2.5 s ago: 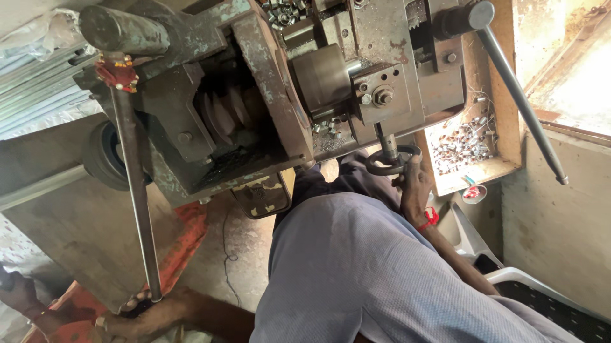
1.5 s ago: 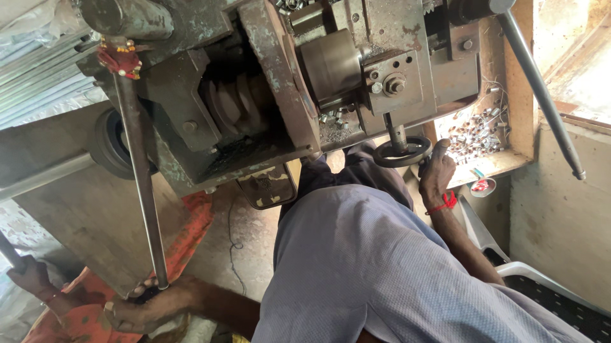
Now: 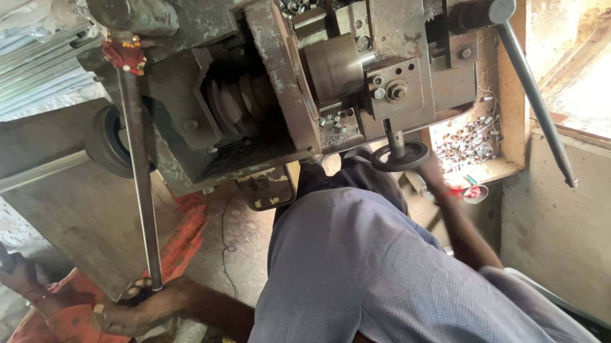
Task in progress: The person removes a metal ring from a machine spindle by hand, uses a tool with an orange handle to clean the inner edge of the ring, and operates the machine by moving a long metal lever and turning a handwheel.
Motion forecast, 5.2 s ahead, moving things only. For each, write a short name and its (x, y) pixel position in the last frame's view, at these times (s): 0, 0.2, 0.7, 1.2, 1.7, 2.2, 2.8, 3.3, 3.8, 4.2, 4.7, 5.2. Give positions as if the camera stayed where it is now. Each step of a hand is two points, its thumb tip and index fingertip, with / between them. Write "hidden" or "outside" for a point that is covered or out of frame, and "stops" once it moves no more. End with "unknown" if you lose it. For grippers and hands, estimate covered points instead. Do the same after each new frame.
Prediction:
left hand: (128, 274)/(84, 308) (132, 281)/(80, 311) (127, 282)/(87, 310) (129, 280)/(89, 306) (136, 279)/(100, 305) (127, 293)/(92, 311) (131, 276)/(82, 312) (130, 273)/(84, 309) (131, 280)/(99, 304) (146, 281)/(109, 307) (121, 290)/(84, 314) (88, 310)/(91, 299)
right hand: (404, 156)/(401, 150) (391, 179)/(386, 182) (446, 148)/(421, 172) (394, 167)/(387, 180) (389, 176)/(379, 171) (389, 176)/(383, 173) (434, 151)/(410, 166) (445, 145)/(422, 171) (404, 161)/(399, 156) (386, 161)/(376, 155) (409, 161)/(404, 160) (436, 148)/(410, 157)

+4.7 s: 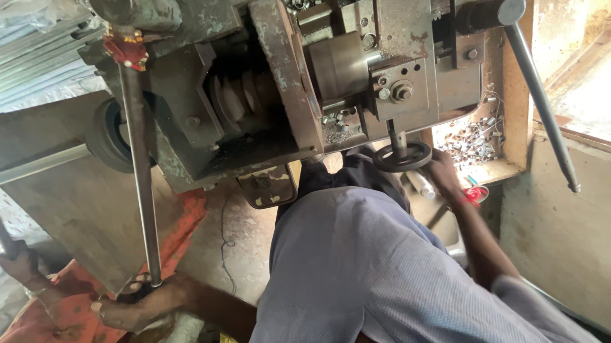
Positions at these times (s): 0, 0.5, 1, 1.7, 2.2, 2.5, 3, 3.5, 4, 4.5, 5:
long steel lever with red cloth: (142, 174) (140, 173) (139, 173) (139, 172) (144, 173) (143, 172) (143, 172) (144, 170) (142, 170) (148, 175) (166, 172)
left hand: (118, 283)/(79, 306) (83, 302)/(85, 290) (102, 278)/(70, 299) (78, 308)/(99, 291) (108, 280)/(70, 303) (114, 281)/(72, 301) (109, 282)/(67, 306) (124, 272)/(78, 300) (74, 310)/(116, 288) (129, 282)/(95, 305) (139, 295)/(149, 282)
right hand: (409, 163)/(404, 161) (438, 151)/(411, 158) (444, 147)/(421, 172) (386, 179)/(377, 174) (396, 176)/(387, 181) (386, 173)/(385, 169) (445, 148)/(419, 169) (412, 161)/(403, 180) (389, 181)/(383, 181) (380, 174)/(373, 167) (379, 164)/(375, 156)

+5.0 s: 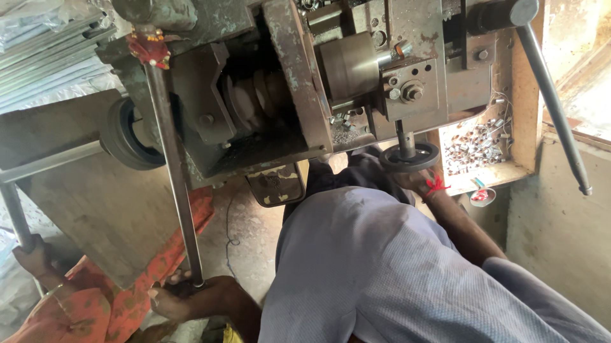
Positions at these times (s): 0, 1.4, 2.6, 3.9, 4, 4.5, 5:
long steel lever with red cloth: (177, 172) (158, 173) stops
left hand: (149, 293)/(159, 281) (137, 266)/(94, 291) (136, 268)/(98, 299) (134, 268)/(94, 293) (138, 269)/(95, 297) (130, 267)/(98, 288) (129, 298)/(90, 304)
right hand: (386, 166)/(382, 158) (452, 154)/(424, 177) (395, 182)/(390, 180) (455, 153)/(427, 175) (457, 151)/(430, 176) (384, 163)/(386, 160) (402, 163)/(393, 160)

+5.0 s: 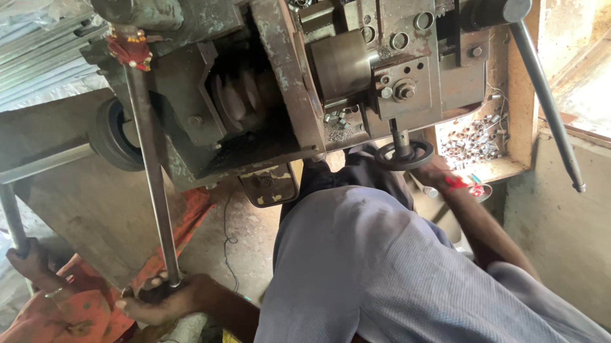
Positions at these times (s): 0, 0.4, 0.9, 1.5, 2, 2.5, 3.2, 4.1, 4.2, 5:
left hand: (124, 297)/(84, 303) (123, 265)/(82, 291) (126, 263)/(76, 299) (130, 267)/(80, 299) (92, 295)/(98, 279) (138, 271)/(102, 300) (131, 268)/(87, 299) (98, 294)/(104, 284) (89, 305)/(111, 281) (155, 279)/(128, 294)
right hand: (399, 159)/(390, 156) (412, 175)/(403, 177) (431, 153)/(410, 163) (450, 146)/(426, 172) (423, 166)/(417, 160) (400, 163)/(383, 158) (430, 156)/(409, 163) (377, 165)/(379, 158) (403, 156)/(405, 150) (385, 161)/(381, 148)

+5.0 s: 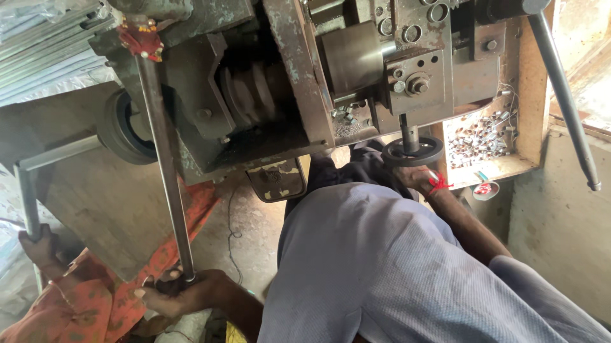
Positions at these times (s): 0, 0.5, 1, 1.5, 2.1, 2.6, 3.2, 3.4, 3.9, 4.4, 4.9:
long steel lever with red cloth: (167, 168) (156, 171) (157, 172) (156, 170) (151, 171) (160, 169) (151, 172) (154, 170) (153, 170) (151, 172) (159, 170)
left hand: (160, 276)/(134, 292) (139, 259)/(100, 295) (138, 265)/(99, 298) (138, 263)/(93, 295) (143, 260)/(99, 297) (142, 275)/(107, 296) (143, 249)/(87, 299) (138, 259)/(85, 295) (139, 267)/(102, 296) (104, 306)/(118, 281) (151, 266)/(113, 297)
right hand: (392, 155)/(387, 142) (412, 174)/(406, 170) (434, 151)/(416, 161) (464, 141)/(439, 167) (430, 155)/(421, 155) (404, 153)/(400, 147) (401, 164)/(401, 180) (450, 147)/(421, 156) (462, 140)/(437, 169) (426, 154)/(419, 155) (405, 161)/(396, 152)

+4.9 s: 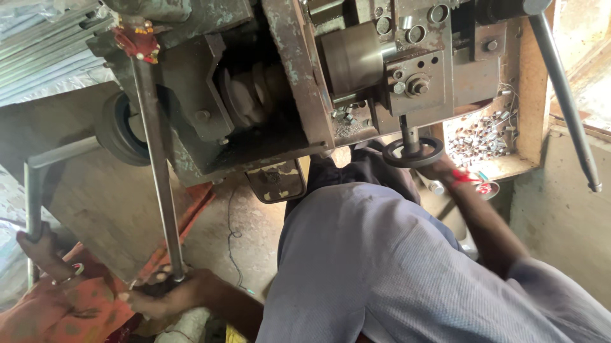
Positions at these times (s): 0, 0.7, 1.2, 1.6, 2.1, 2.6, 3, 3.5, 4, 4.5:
left hand: (151, 265)/(113, 296) (124, 263)/(80, 299) (142, 262)/(101, 293) (133, 260)/(87, 287) (137, 276)/(105, 296) (103, 291)/(123, 271) (101, 291)/(127, 273) (136, 259)/(96, 289) (117, 270)/(91, 278) (126, 265)/(93, 284)
right hand: (404, 160)/(395, 151) (428, 154)/(411, 160) (463, 145)/(437, 172) (386, 168)/(386, 167) (408, 161)/(401, 156) (428, 158)/(420, 156) (437, 152)/(419, 160) (467, 137)/(442, 168) (412, 155)/(408, 153) (413, 156)/(407, 151)

